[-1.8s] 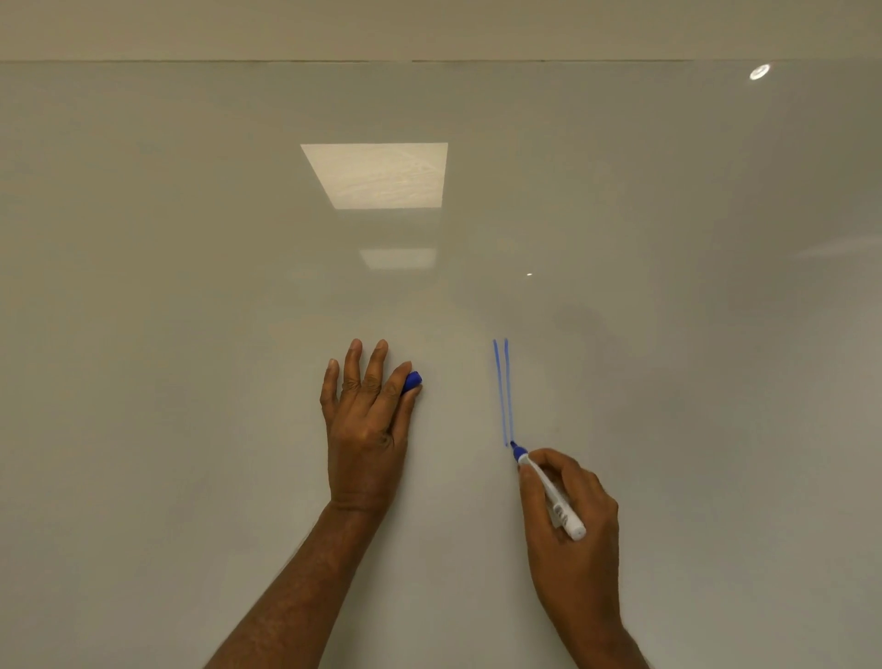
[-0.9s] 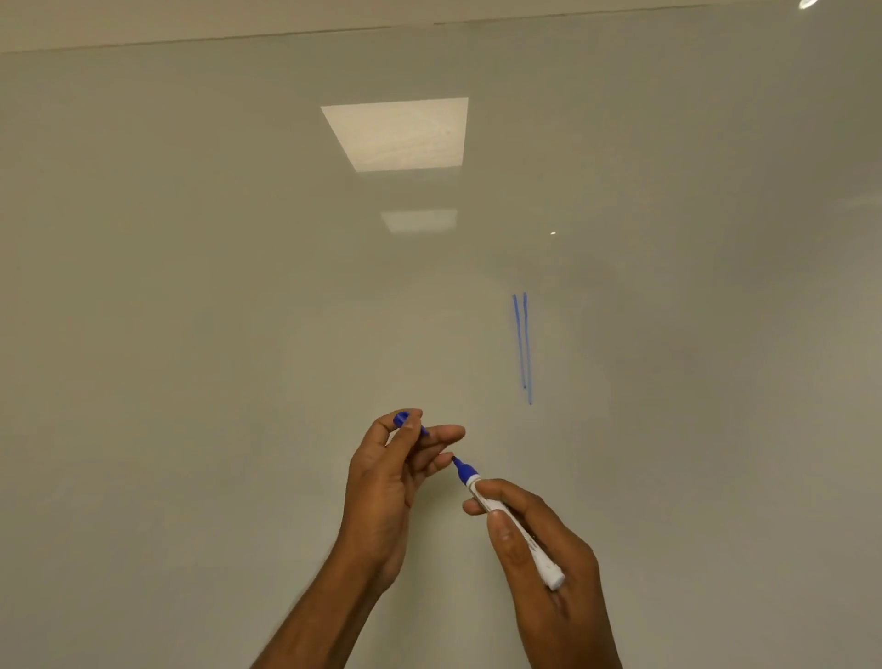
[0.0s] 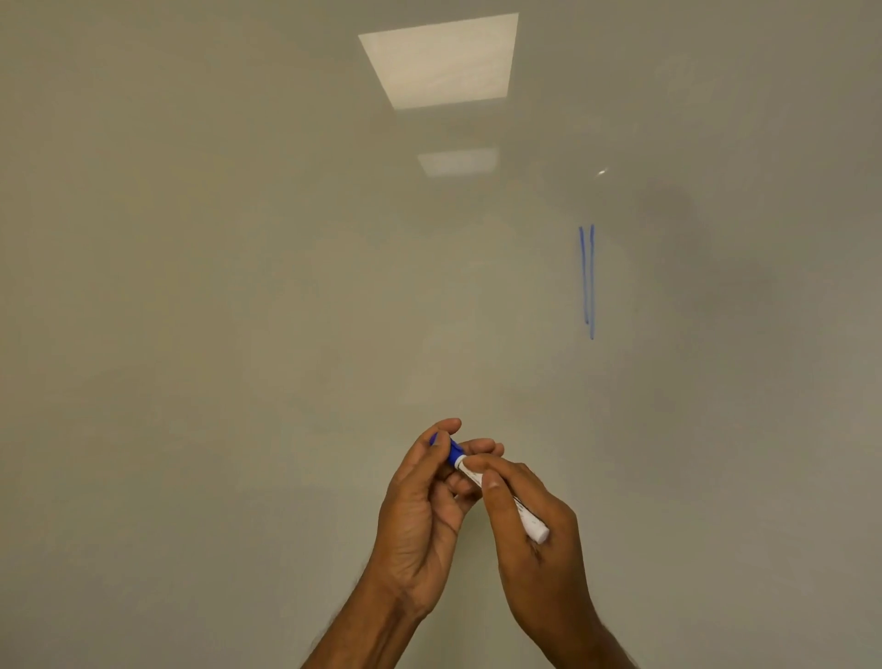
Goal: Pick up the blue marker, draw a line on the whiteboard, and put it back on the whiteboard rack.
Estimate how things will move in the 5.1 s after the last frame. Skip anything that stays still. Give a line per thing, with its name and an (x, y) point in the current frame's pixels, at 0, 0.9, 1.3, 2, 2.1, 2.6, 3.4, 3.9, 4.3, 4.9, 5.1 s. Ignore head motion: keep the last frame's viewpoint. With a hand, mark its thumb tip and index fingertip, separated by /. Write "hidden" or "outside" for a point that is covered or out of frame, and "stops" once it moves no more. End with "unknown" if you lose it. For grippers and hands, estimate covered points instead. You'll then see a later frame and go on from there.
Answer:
blue marker with white barrel: (489, 487) (322, 639) outside outside outside outside outside stops
left hand: (444, 440)/(461, 426) (265, 631)/(274, 598) outside outside outside outside outside outside outside outside outside
right hand: (485, 474)/(468, 460) (313, 655)/(320, 633) outside outside outside outside outside outside outside outside outside

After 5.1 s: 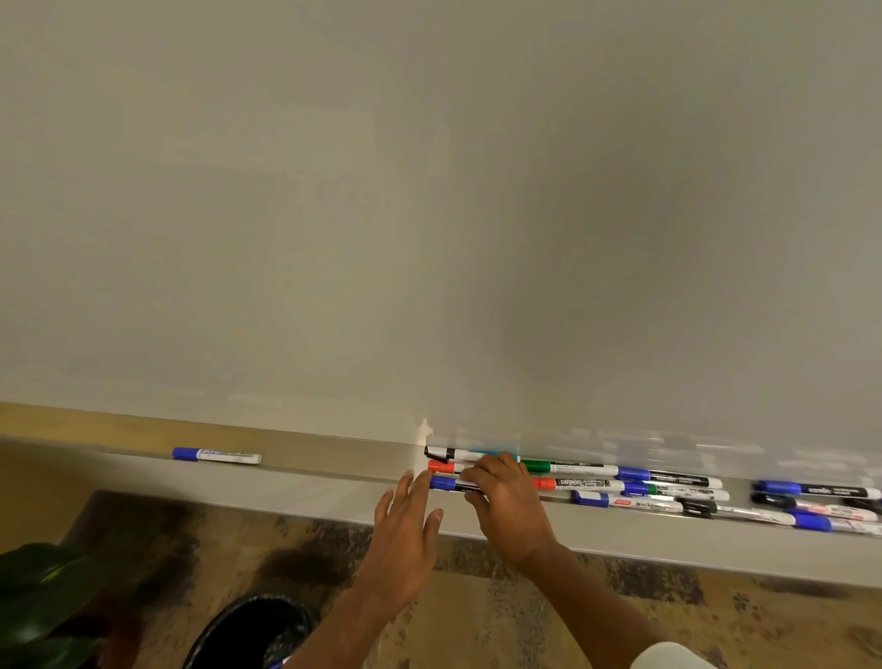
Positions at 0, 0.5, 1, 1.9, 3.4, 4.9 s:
blue marker with black label: (470, 487) (466, 482) (461, 467) (439, 379) hidden hidden
left hand: (441, 507)/(427, 467) (425, 493)/(417, 457) (416, 439)/(427, 423) (297, 3)/(471, 96) unknown
right hand: (465, 506)/(461, 482) (464, 488)/(460, 469) (454, 475)/(448, 464) (364, 124)/(197, 259) unknown

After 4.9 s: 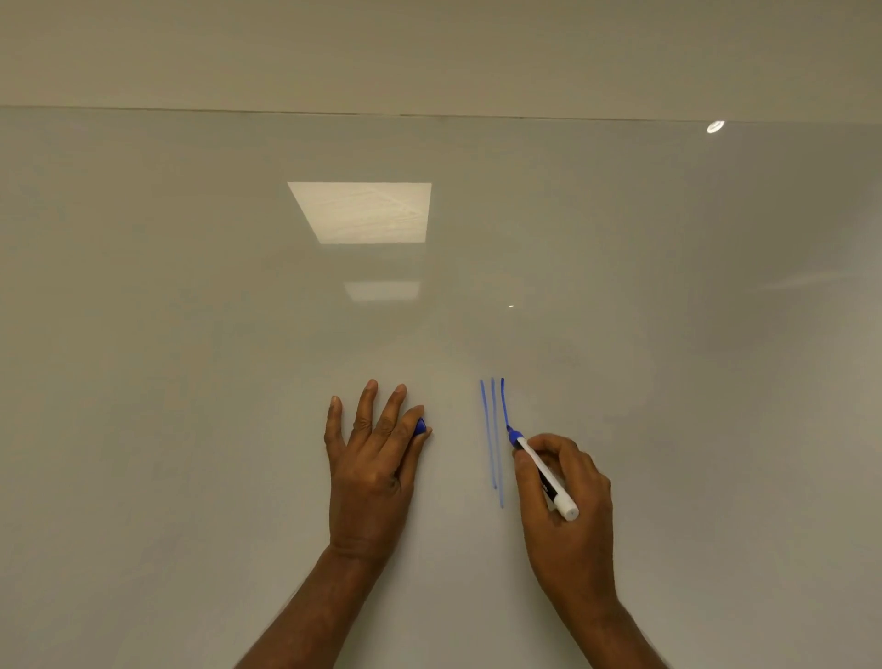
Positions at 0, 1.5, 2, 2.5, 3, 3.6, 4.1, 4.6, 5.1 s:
blue marker with black label: (544, 475) (594, 579) (505, 663) outside outside outside outside outside outside
left hand: (421, 432)/(413, 404) (430, 454)/(421, 423) (387, 519)/(415, 505) (394, 570)/(428, 538) (394, 589)/(425, 563) (336, 624)/(380, 594) outside outside outside
right hand: (528, 459)/(521, 456) (551, 577)/(554, 553) (486, 659)/(465, 590) outside/(435, 625) (455, 665)/(422, 632) outside outside outside outside

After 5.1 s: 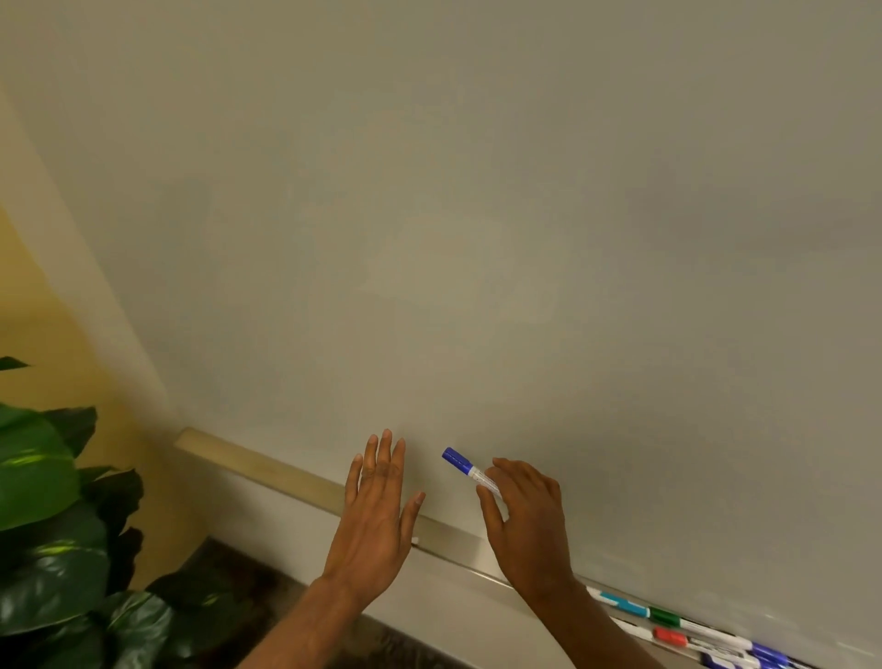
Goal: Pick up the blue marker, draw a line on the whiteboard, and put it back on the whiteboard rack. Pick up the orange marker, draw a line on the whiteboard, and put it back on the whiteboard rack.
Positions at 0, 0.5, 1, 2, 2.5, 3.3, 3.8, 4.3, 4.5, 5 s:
blue marker with black label: (478, 476) (413, 500) (390, 509) (390, 524) stops
orange marker: (631, 629) (631, 629) (631, 629) (631, 629) (631, 629) (631, 629) (593, 619) (617, 584) (661, 557) (838, 479)
left hand: (418, 492)/(399, 440) (375, 515)/(356, 473) (366, 525)/(350, 495) (387, 536)/(373, 506) (481, 573)/(459, 524) (599, 633)/(561, 572) (596, 639)/(563, 585) (595, 592)/(587, 551) (628, 550)/(625, 523) (803, 440)/(812, 432)
right hand: (479, 496)/(487, 474) (409, 516)/(417, 505) (388, 521)/(396, 500) (412, 539)/(415, 528) (522, 590)/(524, 568) (608, 633)/(602, 620) (600, 656)/(595, 616) (625, 607)/(620, 578) (682, 568)/(666, 555) (857, 495)/(850, 471)

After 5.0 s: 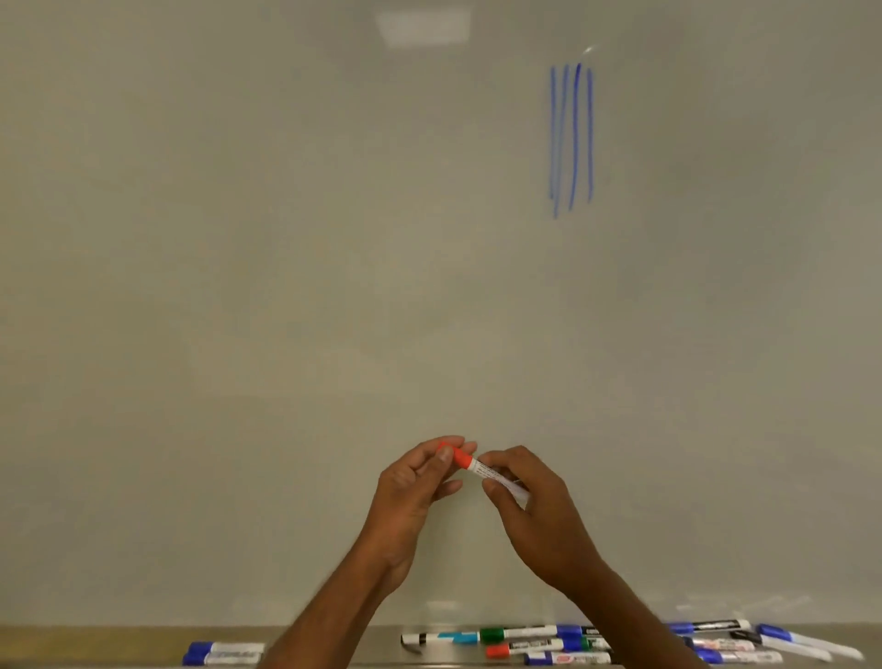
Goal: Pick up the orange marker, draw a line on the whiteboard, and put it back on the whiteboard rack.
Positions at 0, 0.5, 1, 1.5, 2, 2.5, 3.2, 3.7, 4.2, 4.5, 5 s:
orange marker: (485, 472) (553, 452) (598, 382) (714, 218) (676, 124) (651, 136) (658, 91) (667, 233) (594, 276) (531, 310) (477, 349)
left hand: (447, 452)/(462, 444) (519, 385)/(543, 389) (482, 265)/(490, 254) (517, 183)/(519, 179) (518, 172)/(510, 158) (518, 173)/(508, 160) (516, 175)/(510, 155) (514, 173)/(509, 137) (461, 206)/(483, 202) (453, 245)/(479, 226) (412, 301)/(443, 287)
right hand: (489, 480)/(478, 465) (530, 388)/(512, 429) (600, 351)/(570, 354) (703, 183)/(666, 172) (661, 89)/(657, 93) (632, 108)/(632, 110) (642, 62)/(641, 57) (640, 215)/(642, 213) (594, 256)/(563, 236) (534, 285)/(502, 262) (470, 328)/(445, 311)

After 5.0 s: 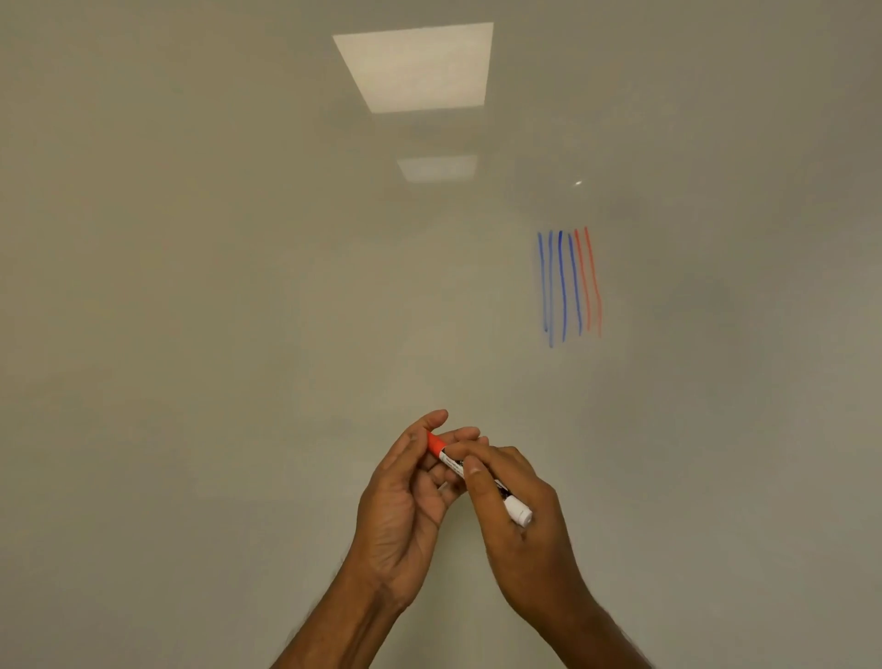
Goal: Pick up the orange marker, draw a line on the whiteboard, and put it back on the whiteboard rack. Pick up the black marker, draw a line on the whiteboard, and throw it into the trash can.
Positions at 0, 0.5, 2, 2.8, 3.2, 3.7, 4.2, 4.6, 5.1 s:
orange marker: (478, 479) (383, 547) outside outside outside stops
left hand: (419, 431)/(447, 417) (316, 513)/(348, 499) outside outside outside outside outside outside outside
right hand: (470, 462)/(448, 445) (366, 557)/(365, 539) outside outside outside outside outside outside outside

